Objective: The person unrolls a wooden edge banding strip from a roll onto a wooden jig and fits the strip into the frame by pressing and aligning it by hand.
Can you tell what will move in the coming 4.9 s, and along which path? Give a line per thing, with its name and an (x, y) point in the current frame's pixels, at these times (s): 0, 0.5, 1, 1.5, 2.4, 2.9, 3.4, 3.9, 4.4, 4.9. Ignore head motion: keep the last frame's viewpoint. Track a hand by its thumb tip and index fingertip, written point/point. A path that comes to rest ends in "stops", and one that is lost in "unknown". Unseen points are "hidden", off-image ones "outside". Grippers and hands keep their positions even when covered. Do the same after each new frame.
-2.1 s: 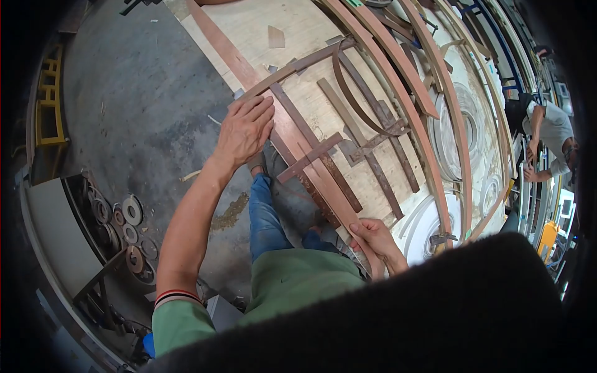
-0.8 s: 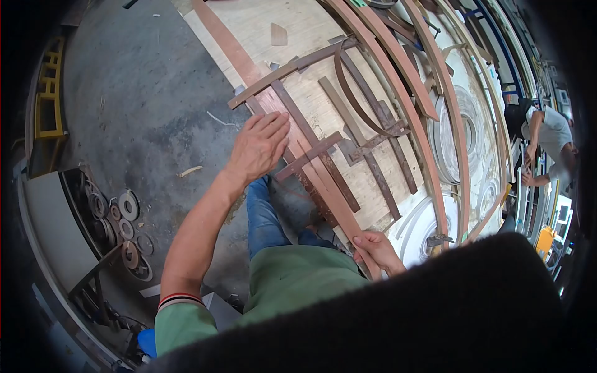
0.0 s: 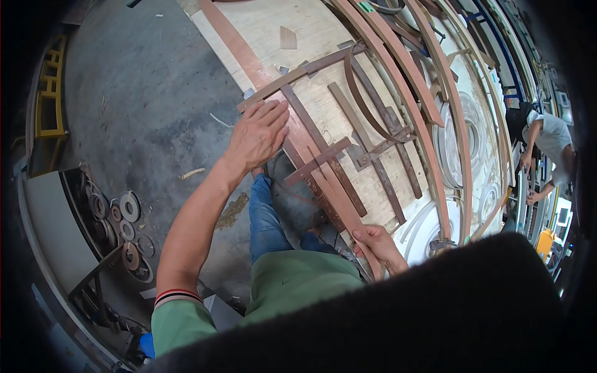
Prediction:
reddish-brown wood edge banding strip: (298, 138) (290, 121) (299, 135) (306, 148) (307, 149) (301, 140) (294, 126) (288, 121) (298, 140) (305, 147)
left hand: (283, 129)/(286, 113) (299, 158)/(305, 142) (291, 148)/(297, 132) (299, 158)/(304, 144) (299, 155)/(303, 140) (284, 136)/(289, 121) (300, 157)/(305, 142) (301, 163)/(307, 147) (288, 135)/(288, 118) (294, 141)/(293, 122)
right hand: (354, 232)/(352, 239) (366, 245)/(361, 250) (351, 222)/(349, 233) (364, 247)/(363, 256) (364, 247)/(362, 256) (351, 225)/(349, 236) (366, 250)/(364, 258) (354, 225)/(355, 234) (350, 222)/(352, 228) (357, 236)/(355, 243)

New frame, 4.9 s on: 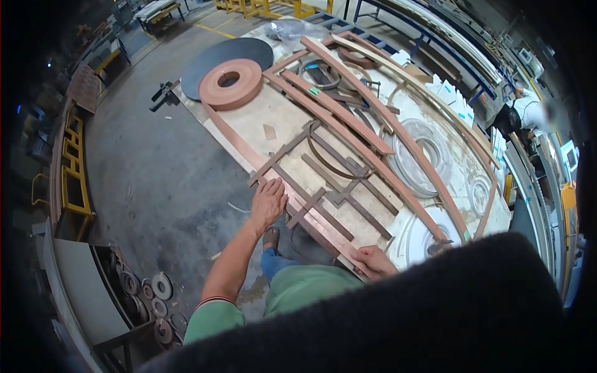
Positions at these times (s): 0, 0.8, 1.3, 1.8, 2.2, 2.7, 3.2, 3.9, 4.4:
left hand: (286, 197)/(283, 185) (278, 192)/(278, 182) (295, 209)/(296, 198) (279, 194)/(280, 183) (290, 207)/(292, 195) (285, 202)/(287, 193) (287, 203)/(289, 192) (274, 189)/(275, 178) (290, 207)/(293, 197)
right hand: (352, 256)/(352, 263) (342, 247)/(342, 254) (365, 266)/(366, 276) (344, 250)/(343, 255) (359, 263)/(359, 271) (342, 247)/(343, 254) (357, 261)/(359, 271) (343, 248)/(343, 255) (361, 266)/(362, 276)

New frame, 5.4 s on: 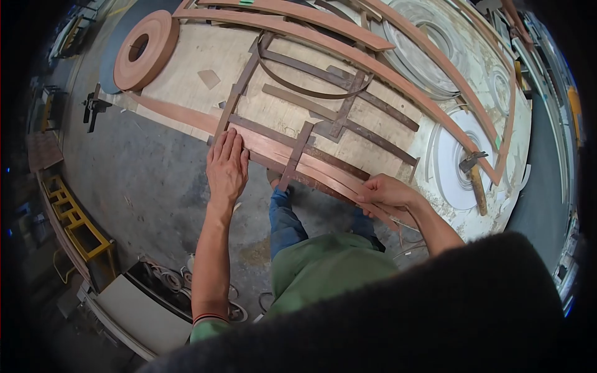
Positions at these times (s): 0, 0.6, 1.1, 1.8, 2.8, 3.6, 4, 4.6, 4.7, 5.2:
reddish-brown wood edge banding strip: (270, 149) (283, 152) (268, 147) (279, 150) (278, 151) (279, 151) (283, 154) (270, 150) (272, 151) (280, 153)
left hand: (244, 151)/(238, 136) (276, 167)/(275, 151) (245, 149)/(241, 134) (270, 164)/(271, 148) (273, 165)/(273, 149) (273, 164)/(272, 147) (274, 165)/(273, 149) (246, 149)/(241, 135) (253, 151)/(248, 137) (273, 163)/(271, 149)
right hand: (357, 197)/(360, 204) (389, 212)/(391, 218) (360, 197)/(365, 205) (375, 204)/(376, 210) (373, 201)/(374, 207) (388, 211)/(394, 218) (375, 201)/(378, 201) (367, 199)/(372, 206) (372, 202)/(377, 208) (391, 210)/(392, 207)

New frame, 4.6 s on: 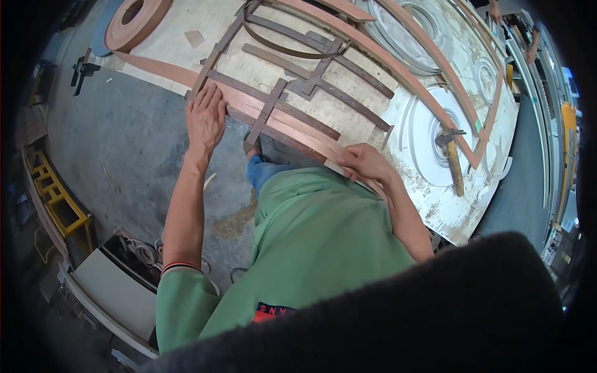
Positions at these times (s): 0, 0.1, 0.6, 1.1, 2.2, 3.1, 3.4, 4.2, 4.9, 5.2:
reddish-brown wood edge banding strip: (243, 103) (245, 104) (252, 106) (233, 98) (224, 95) (229, 96) (232, 98) (237, 100) (254, 108) (248, 104)
left hand: (221, 102)/(218, 89) (227, 104)/(224, 92) (245, 116)/(244, 102) (184, 95)/(177, 84) (186, 83)/(184, 68) (189, 87)/(191, 72) (191, 87)/(193, 72) (222, 105)/(213, 86) (248, 118)/(244, 99) (241, 115)/(239, 100)
right hand: (337, 159)/(342, 167) (342, 163)/(348, 171) (361, 172)/(363, 171) (335, 154)/(336, 161) (330, 151)/(339, 164) (319, 152)/(326, 161) (344, 162)/(348, 172) (328, 151)/(335, 162) (356, 170)/(361, 180) (326, 152)/(333, 162)

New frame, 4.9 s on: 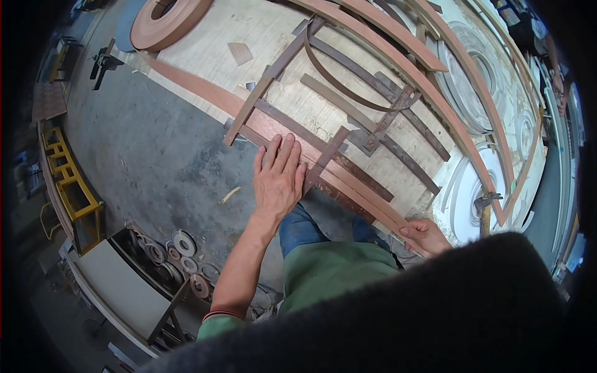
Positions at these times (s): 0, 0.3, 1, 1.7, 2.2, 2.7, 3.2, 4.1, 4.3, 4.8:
reddish-brown wood edge banding strip: (306, 153) (302, 150) (304, 152) (299, 152) (313, 161) (304, 153) (317, 162) (307, 155) (315, 159) (305, 154)
left hand: (301, 166)/(298, 144) (293, 164)/(293, 145) (300, 164)/(293, 145) (277, 143)/(269, 125) (302, 168)/(301, 150) (270, 142)/(265, 124) (309, 174)/(310, 157) (292, 155)/(287, 137) (304, 168)/(303, 150) (284, 156)/(284, 139)
right hand: (400, 232)/(403, 241) (377, 214)/(381, 223) (396, 230)/(398, 238) (381, 213)/(384, 225) (403, 236)/(405, 241) (384, 220)/(384, 224) (412, 241)/(415, 248) (399, 229)/(402, 238) (409, 236)/(411, 244) (381, 218)/(384, 225)

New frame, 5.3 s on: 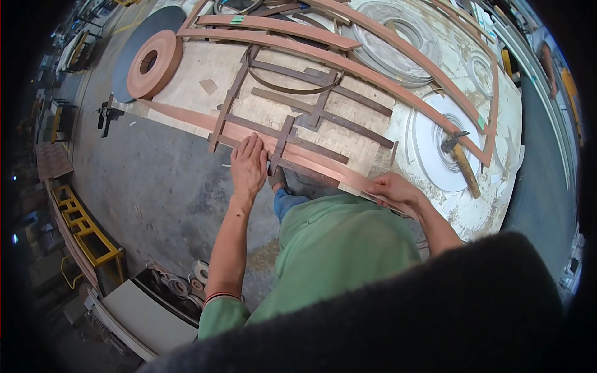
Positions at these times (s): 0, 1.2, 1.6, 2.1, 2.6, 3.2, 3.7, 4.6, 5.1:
reddish-brown wood edge banding strip: (268, 144) (268, 145) (270, 144) (258, 141) (253, 138) (187, 122) (186, 120) (179, 120) (256, 144)
left hand: (263, 152)/(259, 139) (267, 154)/(264, 141) (267, 157)/(267, 144) (248, 146)/(244, 135) (271, 159)/(269, 145) unknown
right hand: (368, 189)/(374, 198) (372, 194)/(375, 201) (345, 178)/(347, 184) (355, 183)/(361, 191) (376, 191)/(374, 194) (336, 162)/(337, 168) (349, 162)/(350, 168) (337, 145)/(339, 151) (335, 167)/(336, 173)

